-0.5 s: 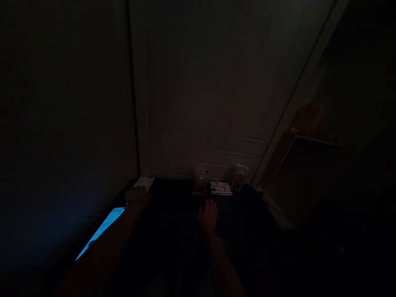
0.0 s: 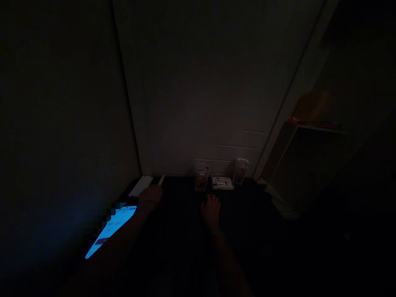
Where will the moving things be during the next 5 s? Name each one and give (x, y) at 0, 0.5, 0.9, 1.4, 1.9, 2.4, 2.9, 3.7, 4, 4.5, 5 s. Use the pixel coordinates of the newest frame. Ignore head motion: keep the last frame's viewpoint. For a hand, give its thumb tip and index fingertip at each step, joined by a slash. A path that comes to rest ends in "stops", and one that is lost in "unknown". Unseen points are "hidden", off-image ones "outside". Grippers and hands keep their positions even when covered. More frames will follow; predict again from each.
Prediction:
white marker: (172, 186) (194, 190) (201, 197) (196, 204) (195, 206) (200, 200) (201, 199) (197, 203) (196, 205) (196, 203) hidden

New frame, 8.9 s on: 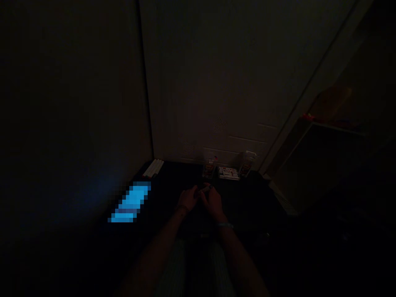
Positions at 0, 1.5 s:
right hand: (203, 193)/(205, 184) (214, 186)/(213, 182)

